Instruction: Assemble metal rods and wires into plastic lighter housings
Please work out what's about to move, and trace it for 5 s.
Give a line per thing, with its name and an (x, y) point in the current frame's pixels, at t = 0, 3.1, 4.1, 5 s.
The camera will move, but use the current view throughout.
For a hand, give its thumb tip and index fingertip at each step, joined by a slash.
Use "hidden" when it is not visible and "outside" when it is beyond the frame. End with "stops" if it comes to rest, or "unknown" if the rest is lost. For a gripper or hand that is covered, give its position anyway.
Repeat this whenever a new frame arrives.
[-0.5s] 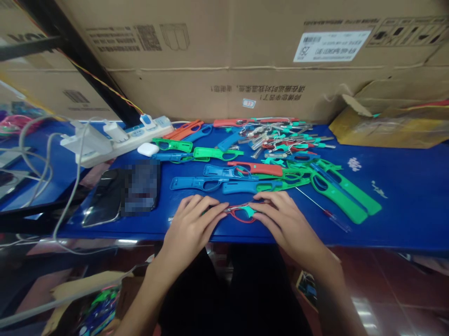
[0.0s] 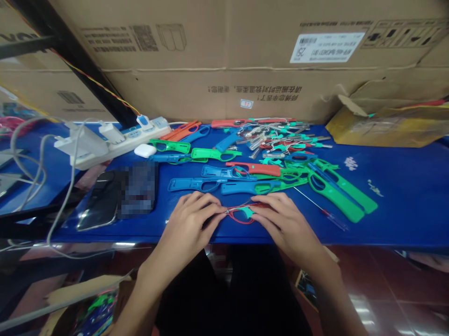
clear lighter fuel tank: hidden hidden (217, 198) (212, 208)
left hand: (224, 215)/(227, 215) (248, 145)/(245, 149) (217, 202)/(222, 194) (217, 203)/(220, 208)

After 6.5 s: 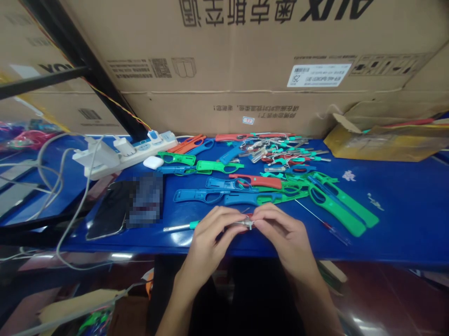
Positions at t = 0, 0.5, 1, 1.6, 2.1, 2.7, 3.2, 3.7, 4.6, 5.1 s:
red lighter housing with metal rod and green trigger: (243, 218) (243, 218) (243, 218) (243, 218) (243, 218) (247, 223) (246, 226) (245, 227) (246, 228) (248, 230)
clear lighter fuel tank: (240, 223) (240, 224) (241, 225) (242, 225) (253, 224) (282, 217) (274, 227) (269, 222) (267, 224) (266, 225)
tiny white plastic clip: (250, 225) (250, 226) (250, 227) (250, 227) (257, 224) (276, 212) (254, 225) (252, 220) (251, 222) (250, 224)
left hand: (243, 228)/(250, 221) (242, 228)/(249, 222) (242, 230)/(250, 224) (241, 229)/(249, 222) (245, 227)/(256, 213) (242, 212)/(243, 208) (242, 214)/(244, 218) (241, 221)/(246, 220) (243, 223)/(250, 221) (243, 226)/(251, 224)
right hand: (256, 221)/(253, 223) (255, 221)/(253, 224) (255, 222)/(254, 228) (253, 224)/(251, 229) (252, 224)/(243, 213) (284, 223)/(276, 217) (267, 231)/(263, 228) (264, 228)/(261, 224) (264, 230)/(261, 226) (264, 230)/(257, 225)

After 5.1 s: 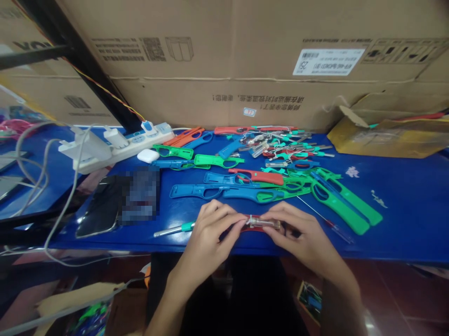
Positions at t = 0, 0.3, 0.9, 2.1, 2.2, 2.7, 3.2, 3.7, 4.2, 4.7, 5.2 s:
red lighter housing with metal rod and green trigger: (248, 228) (249, 227) (248, 227) (247, 229) (248, 229) (236, 221) (238, 221) (241, 224) stops
left hand: (243, 224)/(252, 222) (244, 223)/(251, 223) (244, 226)/(252, 227) (245, 224)/(250, 226) (243, 226)/(248, 219) (215, 217)/(220, 213) (214, 220)/(222, 214) (213, 224)/(224, 213) (212, 223)/(220, 209) (215, 224)/(217, 220) (215, 224)/(217, 220)
right hand: (265, 228)/(257, 223) (266, 229)/(254, 220) (266, 231)/(252, 221) (264, 231)/(252, 223) (265, 229)/(253, 222) (268, 228)/(255, 218) (267, 221)/(254, 213) (274, 223)/(256, 211) (266, 224)/(249, 223) (264, 222)/(251, 224) (265, 222)/(250, 219)

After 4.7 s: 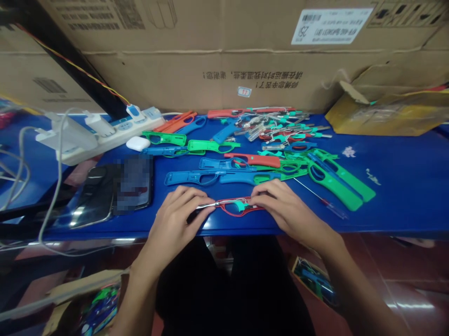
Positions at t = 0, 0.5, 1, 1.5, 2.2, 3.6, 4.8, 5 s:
red lighter housing with metal rod and green trigger: (239, 206) (239, 207) (239, 207) (239, 205) (251, 207) (238, 207) stops
left hand: (212, 208)/(214, 205) (212, 208)/(214, 204) (212, 208)/(215, 205) (215, 209)/(216, 193) (256, 205)/(253, 202) (235, 217)/(231, 200) (215, 210)/(215, 199) (213, 209)/(216, 205)
right hand: (261, 204)/(248, 207) (262, 204)/(247, 202) (260, 208)/(248, 205) (263, 208)/(249, 206) (264, 206)/(253, 206) (263, 213)/(250, 211) (259, 215)/(248, 212) (259, 213)/(247, 209)

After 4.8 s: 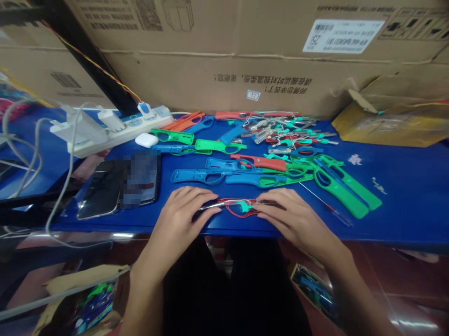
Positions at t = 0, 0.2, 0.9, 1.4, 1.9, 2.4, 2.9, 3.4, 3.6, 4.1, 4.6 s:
clear lighter fuel tank: (261, 203) (261, 203) (262, 201) (263, 200) (261, 199) (261, 195) (262, 196) (263, 199) (264, 198) (266, 197) (268, 196)
left hand: (220, 209)/(221, 198) (218, 208)/(221, 204) (217, 205)/(217, 205) (219, 204)/(221, 201) (225, 205)/(233, 195) (237, 199)/(238, 199) (237, 202)/(240, 199) (236, 202)/(237, 201) (237, 201)/(235, 200) (233, 194)/(236, 188) (210, 200)/(215, 184)
right hand: (264, 216)/(253, 213) (265, 215)/(252, 211) (263, 213)/(251, 209) (261, 213)/(250, 207) (259, 216)/(246, 205) (259, 215)/(244, 203) (261, 214)/(245, 202) (258, 211)/(246, 200) (259, 211)/(247, 198) (271, 193)/(263, 176) (269, 169)/(266, 158)

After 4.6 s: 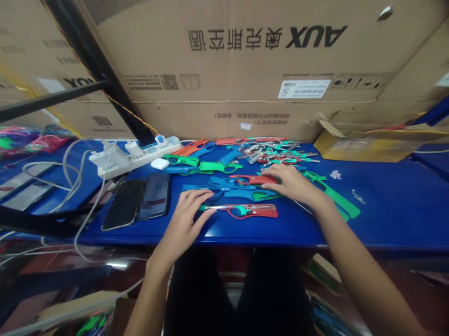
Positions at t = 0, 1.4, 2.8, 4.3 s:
red lighter housing with metal rod and green trigger: (241, 211) (241, 214) (244, 213) (237, 228)
red lighter housing cover half: (255, 180) (251, 211) (254, 212) (245, 233)
left hand: (212, 211)/(216, 197) (223, 211)/(230, 205) (225, 211)/(229, 206) (230, 228)/(248, 223)
right hand: (261, 184)/(260, 176) (264, 217)/(259, 205) (264, 214)/(260, 206) (242, 237)/(242, 236)

